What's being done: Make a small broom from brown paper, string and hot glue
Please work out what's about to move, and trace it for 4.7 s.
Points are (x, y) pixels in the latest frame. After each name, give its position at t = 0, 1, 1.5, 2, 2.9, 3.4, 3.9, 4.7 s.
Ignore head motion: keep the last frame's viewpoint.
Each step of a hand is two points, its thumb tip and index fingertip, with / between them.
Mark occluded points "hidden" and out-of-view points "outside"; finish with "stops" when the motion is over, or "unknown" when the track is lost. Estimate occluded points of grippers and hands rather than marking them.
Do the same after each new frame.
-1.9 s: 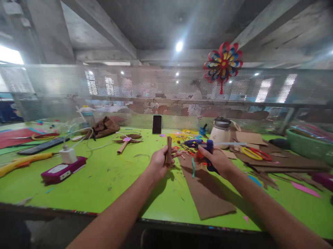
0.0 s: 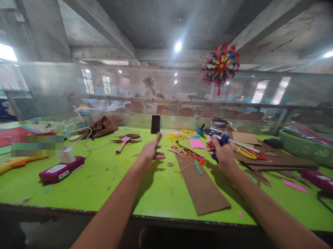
folded brown paper bundle (broom): (157, 143) (168, 157) (174, 161) (179, 166) (174, 154) (170, 152) (173, 150) (179, 151)
blue hot glue gun: (217, 138) (193, 149) (200, 145) (196, 147) (201, 145) (195, 151) (207, 144) (204, 144)
left hand: (159, 142)/(160, 142) (169, 153)/(173, 157) (176, 156)/(179, 161) (184, 156)/(187, 166) (174, 157)/(176, 160) (172, 154)/(173, 157) (173, 154)/(175, 156) (178, 155)/(179, 159)
right hand: (211, 136)/(209, 141) (192, 150)/(193, 164) (190, 149)/(191, 153) (186, 150)/(184, 157) (192, 147)/(194, 154) (189, 153)/(192, 165) (194, 147)/(194, 147) (193, 149)/(195, 150)

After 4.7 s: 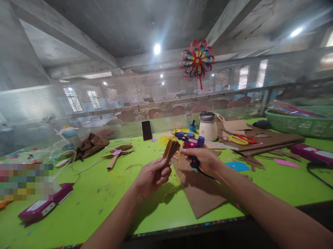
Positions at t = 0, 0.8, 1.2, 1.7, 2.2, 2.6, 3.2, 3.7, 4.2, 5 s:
folded brown paper bundle (broom): (168, 156) (172, 157) (171, 157) (166, 152) (160, 148) (158, 151) (159, 154) (162, 156) stops
blue hot glue gun: (191, 143) (190, 143) (189, 144) (190, 146) (182, 154) (180, 157) (185, 152) (185, 150) (187, 149) (188, 148)
left hand: (167, 160)/(169, 165) (169, 164)/(171, 169) (168, 164)/(171, 168) (166, 158)/(169, 160) (161, 154)/(166, 149) (159, 154)/(162, 155) (160, 157)/(160, 160) (163, 160)/(163, 161) stops
right hand: (182, 151)/(185, 151) (184, 155)/(183, 153) (184, 156)/(183, 153) (180, 156)/(181, 153) (175, 167)/(177, 164) (172, 167)/(176, 167) (179, 157)/(184, 163) (177, 151)/(186, 161) (180, 151)/(187, 161) (181, 150)/(190, 162)

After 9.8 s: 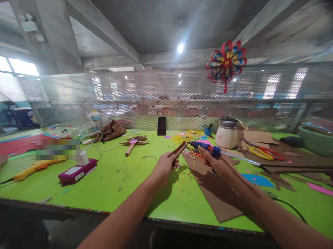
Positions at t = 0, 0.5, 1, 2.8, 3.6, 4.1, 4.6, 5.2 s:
blue hot glue gun: (207, 149) (207, 150) (204, 152) (205, 151) (202, 154) (206, 150) (206, 150) (203, 154)
right hand: (200, 150)/(206, 163) (200, 150)/(203, 161) (198, 153)/(201, 165) (198, 152)/(205, 166) (196, 155)/(201, 168) (199, 152)/(205, 165) (200, 151)/(202, 163) (197, 155)/(198, 165)

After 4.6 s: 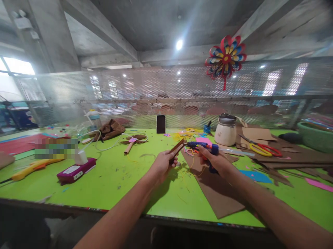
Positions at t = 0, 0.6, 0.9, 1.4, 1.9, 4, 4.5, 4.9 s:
blue hot glue gun: (205, 147) (201, 151) (201, 152) (200, 154) hidden (205, 150) (199, 157) (198, 157)
right hand: (199, 148)/(200, 160) (196, 152)/(197, 162) (195, 154)/(197, 165) (194, 155)/(197, 162) unknown

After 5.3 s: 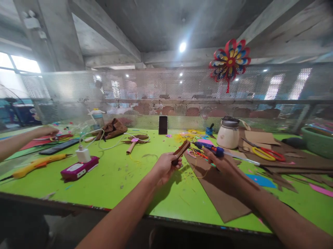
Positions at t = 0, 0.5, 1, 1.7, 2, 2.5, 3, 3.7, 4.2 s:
folded brown paper bundle (broom): (181, 151) (180, 150) (179, 149) (183, 148) (188, 151) (188, 151) (188, 153) stops
blue hot glue gun: (211, 149) (209, 151) (208, 152) (223, 156) stops
left hand: (178, 158)/(182, 155) (178, 155)/(179, 155) (177, 155)/(178, 156) (182, 155)/(182, 154) (186, 158)/(186, 158) (186, 152)/(185, 162) (190, 155)/(184, 162) (191, 156)/(184, 164) (190, 158)/(185, 165)

